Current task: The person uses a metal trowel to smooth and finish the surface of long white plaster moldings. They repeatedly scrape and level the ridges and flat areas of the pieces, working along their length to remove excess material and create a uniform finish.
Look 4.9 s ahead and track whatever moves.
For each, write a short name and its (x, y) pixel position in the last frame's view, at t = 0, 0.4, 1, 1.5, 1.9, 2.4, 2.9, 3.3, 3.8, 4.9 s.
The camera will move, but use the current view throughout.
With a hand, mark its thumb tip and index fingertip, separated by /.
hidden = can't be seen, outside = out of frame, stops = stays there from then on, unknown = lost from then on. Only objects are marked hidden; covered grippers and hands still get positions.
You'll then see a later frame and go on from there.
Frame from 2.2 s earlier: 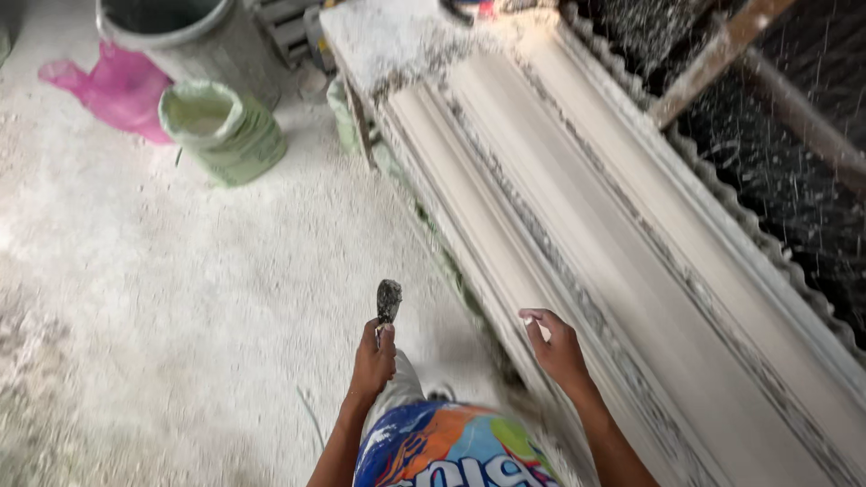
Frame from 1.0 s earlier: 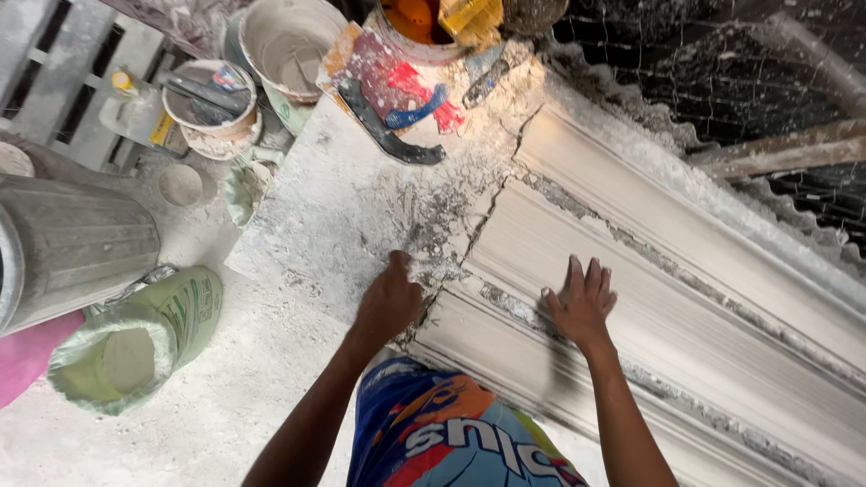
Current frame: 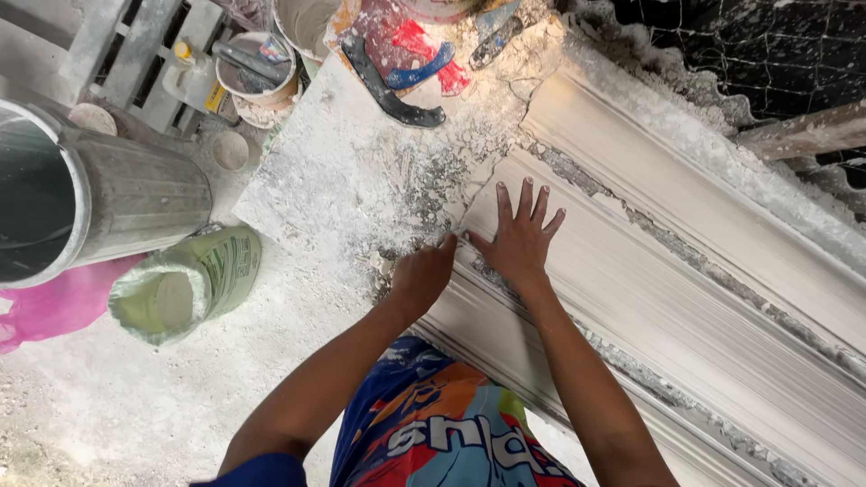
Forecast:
small metal trowel with purple patterned handle: (452, 242) (455, 241) (467, 238) (459, 221) (467, 225) (462, 238) (471, 231) (469, 224) (472, 224) (457, 217)
left hand: (444, 261)/(447, 236) (444, 250)/(445, 234) (462, 259)/(462, 242) (463, 232)/(460, 224) (463, 235)/(464, 225) (453, 254)/(456, 236) (465, 244)/(466, 230) (463, 236)/(465, 223) (474, 240)/(472, 229) (484, 225)/(483, 214)
right hand: (469, 239)/(503, 185) (477, 238)/(513, 185) (482, 243)/(516, 192) (482, 233)/(520, 182) (484, 230)/(519, 185) (482, 239)/(513, 197) (485, 231)/(516, 190) (489, 223)/(521, 183) (486, 224)/(517, 186) (492, 216)/(521, 179)

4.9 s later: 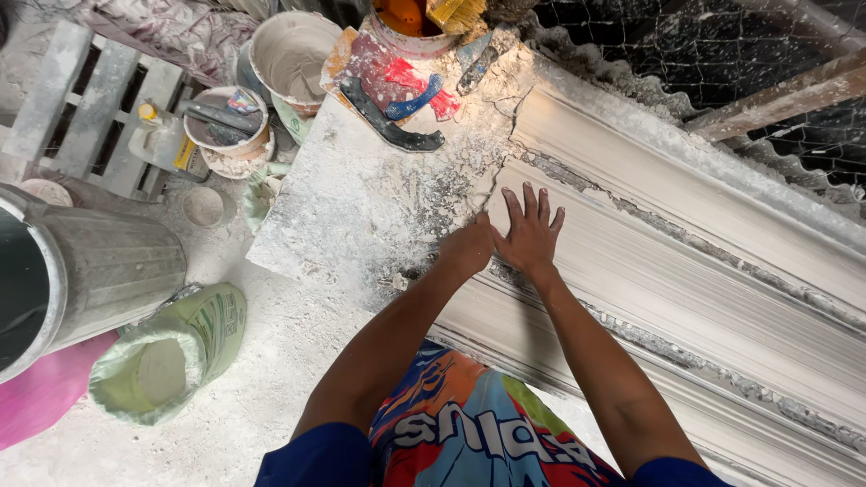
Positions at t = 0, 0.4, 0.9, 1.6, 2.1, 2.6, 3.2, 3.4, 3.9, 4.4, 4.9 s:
small metal trowel with purple patterned handle: (454, 233) (448, 232) (446, 233) (466, 235) (475, 233) (473, 223) (472, 230) (475, 220) (474, 223) (479, 216) (483, 222)
left hand: (481, 237)/(478, 227) (455, 240)/(445, 227) (448, 252)/(451, 228) (460, 251)/(473, 227) (473, 246)/(477, 229) (467, 236)/(470, 219) (460, 251)/(470, 232) (472, 242)/(474, 222) (465, 238)/(473, 221) (475, 239)/(478, 223) (474, 236)/(479, 222)
right hand: (487, 228)/(506, 190) (482, 225)/(495, 194) (488, 196)/(479, 209) (510, 216)/(516, 219) (503, 214)/(507, 209) (506, 203)/(511, 200) (499, 209)/(504, 208) (502, 206)/(505, 204) (504, 202)/(506, 200) (503, 202)/(505, 199) (504, 202)/(505, 193)

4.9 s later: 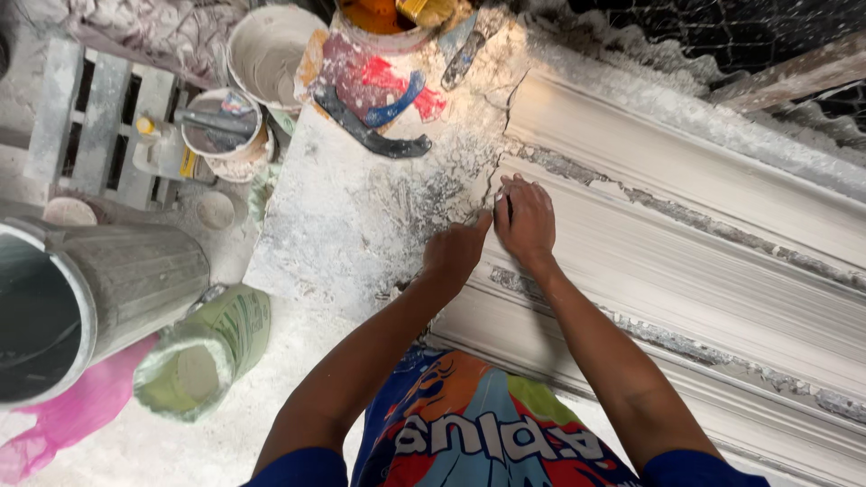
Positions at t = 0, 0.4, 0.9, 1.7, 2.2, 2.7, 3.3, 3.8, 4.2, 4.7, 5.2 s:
small metal trowel with purple patterned handle: (480, 218) (477, 199) (473, 215) (468, 209) (473, 210) (472, 222) (477, 218) (473, 200) (484, 194) (495, 187) (481, 156)
left hand: (472, 234)/(477, 218) (478, 214)/(477, 206) (468, 231)/(468, 216) (465, 221)/(460, 209) (465, 226)/(468, 213) (466, 235)/(469, 217) (482, 235)/(475, 223) (469, 216)/(469, 205) (494, 210)/(486, 197) (496, 214)/(490, 201) (480, 164)/(477, 152)
right hand: (501, 195)/(503, 184) (503, 192)/(503, 188) (502, 192)/(503, 183) (500, 193)/(507, 193) (500, 224)/(506, 224) (499, 232)/(502, 231) (495, 228)/(498, 233) (497, 219)/(501, 217) (495, 225)/(502, 216) (505, 219)/(511, 212) (503, 221)/(511, 212)

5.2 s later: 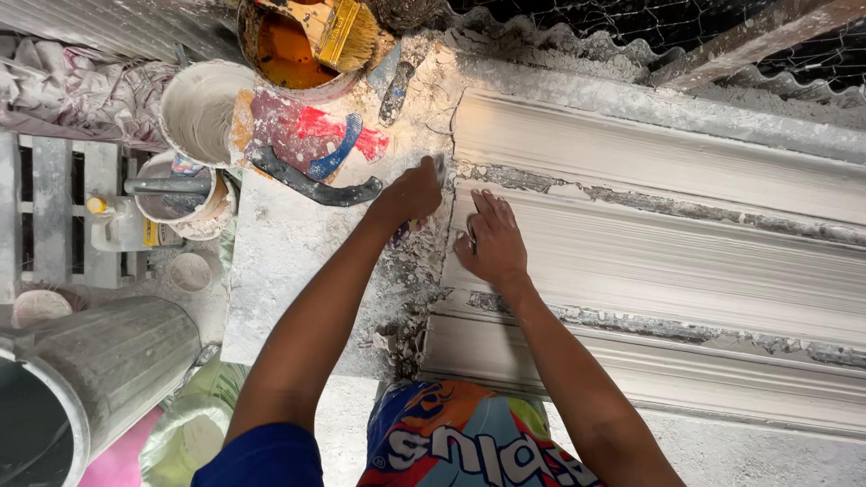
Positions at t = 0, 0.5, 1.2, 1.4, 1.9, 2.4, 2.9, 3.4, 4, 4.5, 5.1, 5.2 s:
small metal trowel with purple patterned handle: (432, 176) (495, 218) (483, 203) (544, 214) (472, 204) (478, 206) (544, 199) (607, 216) (752, 231) (832, 237) outside outside
left hand: (432, 184)/(427, 172) (489, 221)/(486, 220) (470, 223)/(468, 211) (509, 226)/(504, 214) (489, 210)/(468, 195) (460, 203)/(476, 194) (543, 208)/(543, 197) (580, 212)/(605, 210) (744, 241)/(740, 231) (833, 253)/(832, 237) outside outside
right hand: (466, 237)/(473, 226) (524, 252)/(516, 218) (521, 216)/(504, 195) (561, 224)/(541, 202) (505, 246)/(505, 211) (715, 311)/(741, 289) (714, 321)/(743, 297) (702, 327)/(729, 302) (662, 319)/(686, 292) outside outside outside

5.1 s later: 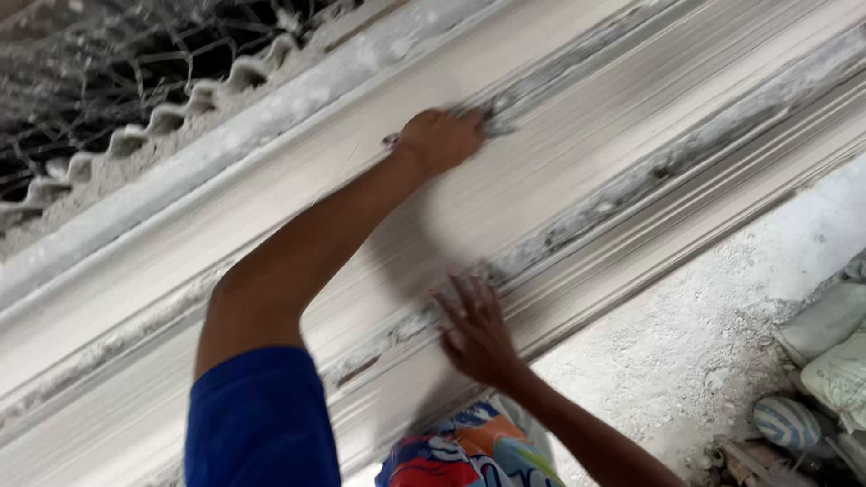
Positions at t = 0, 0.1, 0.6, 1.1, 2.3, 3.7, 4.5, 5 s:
small metal trowel with purple patterned handle: (471, 129) (463, 136) (575, 71) (638, 25) outside (594, 269) outside outside
left hand: (456, 146)/(462, 139) (447, 154)/(448, 152) (561, 89)/(560, 89) (631, 40)/(629, 31) outside (618, 294)/(591, 277) outside outside
right hand: (445, 319)/(447, 283) (514, 273)/(515, 245) (766, 125)/(782, 93) (827, 40)/(838, 9) (802, 58)/(831, 15) (634, 252)/(604, 246) outside outside

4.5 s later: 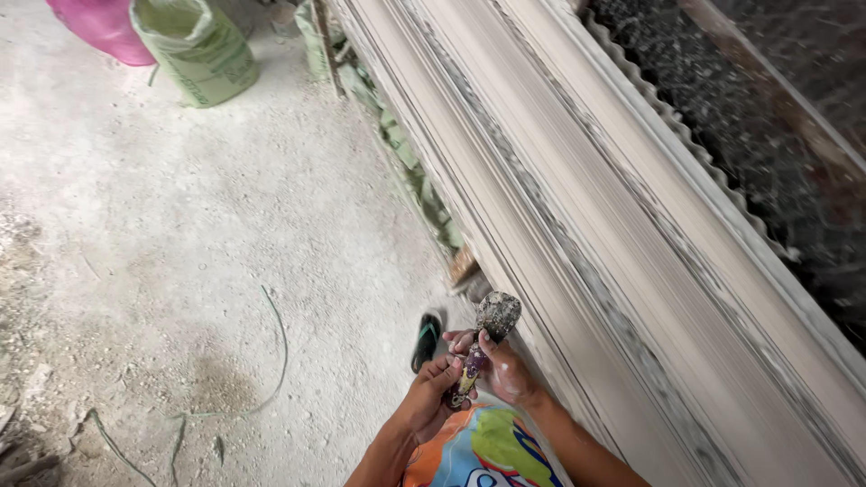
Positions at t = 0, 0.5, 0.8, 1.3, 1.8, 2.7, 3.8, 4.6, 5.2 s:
small metal trowel with purple patterned handle: (482, 348) (434, 194) (435, 112) (442, 53) (416, 29) (408, 30) (465, 107) (535, 198) (646, 338)
left hand: (456, 360)/(466, 370) (413, 206)/(428, 207) (421, 128)/(425, 131) (451, 66)/(432, 51) (432, 52)/(418, 42) (394, 30)/(396, 28) (444, 102)/(453, 108) (511, 191)/(520, 201) (611, 331)/(616, 335)
right hand: (488, 330)/(464, 347) (435, 181)/(418, 203) (446, 114)/(433, 124) (495, 117)/(521, 107) (495, 126)/(520, 115) (492, 127)/(516, 115) (449, 171)/(489, 207) (437, 185)/(469, 200) (493, 364)/(515, 379)

